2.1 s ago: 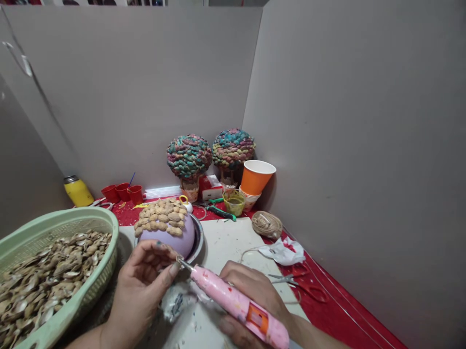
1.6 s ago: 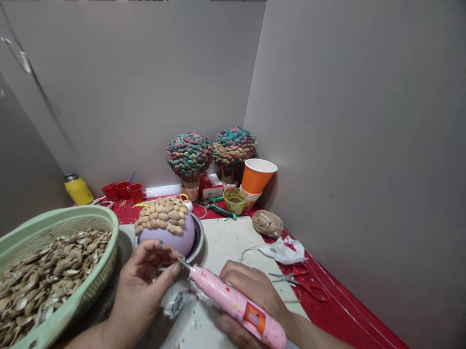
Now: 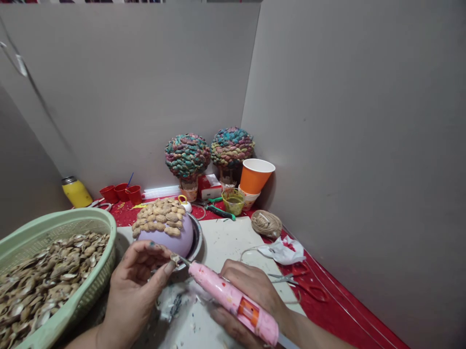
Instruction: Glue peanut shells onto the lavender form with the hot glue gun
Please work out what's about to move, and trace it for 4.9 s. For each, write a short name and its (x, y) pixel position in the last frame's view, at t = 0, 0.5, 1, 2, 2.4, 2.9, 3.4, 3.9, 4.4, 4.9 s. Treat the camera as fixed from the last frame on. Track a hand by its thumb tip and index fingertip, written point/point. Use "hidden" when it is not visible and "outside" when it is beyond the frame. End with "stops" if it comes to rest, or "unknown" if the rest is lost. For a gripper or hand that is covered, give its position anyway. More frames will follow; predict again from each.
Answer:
pink hot glue gun: (231, 301) (230, 303) (230, 303) (233, 300) (232, 302) (231, 305) (231, 305) (231, 303) (229, 250) (224, 277)
peanut shell: (175, 258) (174, 257) (177, 261) (177, 260) (177, 261) (175, 256) (174, 255) (174, 258) (149, 268) (86, 253)
left hand: (171, 262)/(159, 254) (170, 261)/(157, 253) (173, 264)/(162, 254) (173, 264)/(163, 256) (172, 265)/(164, 256) (169, 261)/(158, 252) (170, 260)/(157, 252) (169, 258)/(156, 251) (139, 273)/(117, 255) (76, 271)/(57, 250)
right hand: (216, 308)/(227, 309) (215, 312)/(227, 310) (216, 315)/(228, 312) (218, 314)/(230, 312) (216, 314)/(224, 311) (214, 311)/(230, 313) (213, 314)/(226, 312) (212, 307)/(228, 309) (230, 253)/(234, 253) (225, 253)/(220, 239)

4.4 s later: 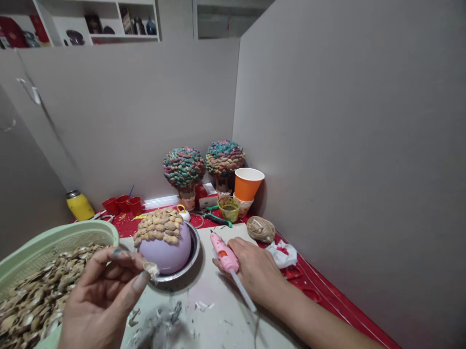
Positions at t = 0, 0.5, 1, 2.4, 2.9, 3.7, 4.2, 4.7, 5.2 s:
pink hot glue gun: (226, 257) (220, 288) stops
peanut shell: (151, 270) (100, 258) hidden hidden hidden hidden hidden hidden hidden
left hand: (143, 275)/(124, 261) (93, 272)/(78, 255) (154, 242)/(162, 250) (160, 222)/(166, 211) (160, 225)/(169, 215) stops
right hand: (227, 259)/(231, 259) (220, 258)/(216, 246) (167, 218)/(159, 213) (176, 219)/(170, 213) (163, 244)/(161, 246) (163, 242)/(162, 248) (169, 244)/(162, 246) (168, 242)/(160, 242) (169, 247)/(157, 247)

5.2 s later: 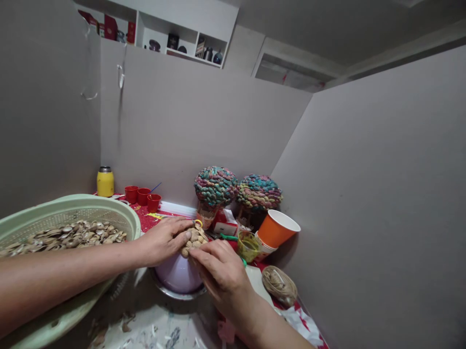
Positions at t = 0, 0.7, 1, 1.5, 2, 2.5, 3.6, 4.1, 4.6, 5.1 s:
left hand: (190, 233)/(195, 224) (191, 229)/(193, 222) (194, 232)/(193, 222) (192, 241)/(195, 223) (194, 246)/(194, 223) (194, 234)/(193, 222) (191, 225)/(198, 225) (193, 224)/(201, 228) (192, 209)/(197, 213) outside
right hand: (199, 260)/(188, 253) (202, 267)/(191, 253) (203, 271)/(192, 257) (207, 266)/(196, 254) (206, 271)/(196, 258) (208, 274)/(195, 257) (193, 283)/(185, 254) (199, 281)/(191, 252) (259, 334)/(254, 296) unknown

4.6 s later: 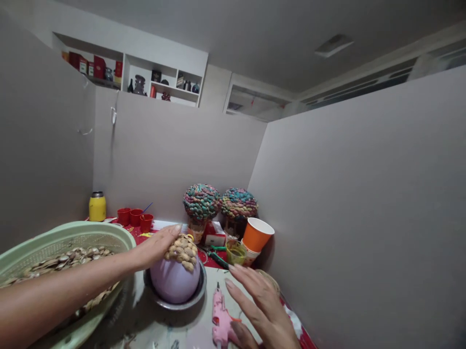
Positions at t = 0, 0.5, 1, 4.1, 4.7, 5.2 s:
pink hot glue gun: (223, 322) (223, 322) (223, 322) hidden (231, 292) (227, 293)
left hand: (182, 225)/(188, 228) outside outside (194, 253)/(189, 251) stops
right hand: (240, 321)/(231, 288) outside outside unknown

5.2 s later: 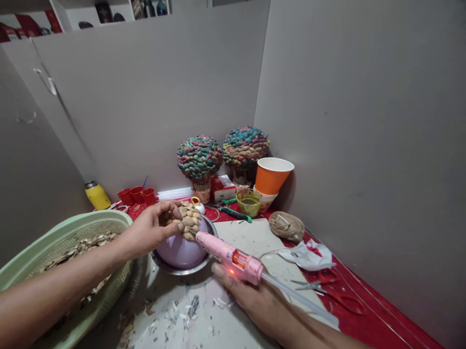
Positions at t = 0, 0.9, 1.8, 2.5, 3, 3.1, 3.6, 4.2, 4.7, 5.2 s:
pink hot glue gun: (229, 258) (222, 260) (227, 260) (229, 258) (227, 263) (222, 266) (227, 266) (238, 257) stops
right hand: (213, 262)/(205, 242) (206, 268)/(201, 275) (212, 263)/(201, 251) (212, 263)/(204, 263) (210, 271)/(207, 278) (208, 273)/(209, 284) (212, 275)/(221, 285) (221, 261)/(224, 272) stops

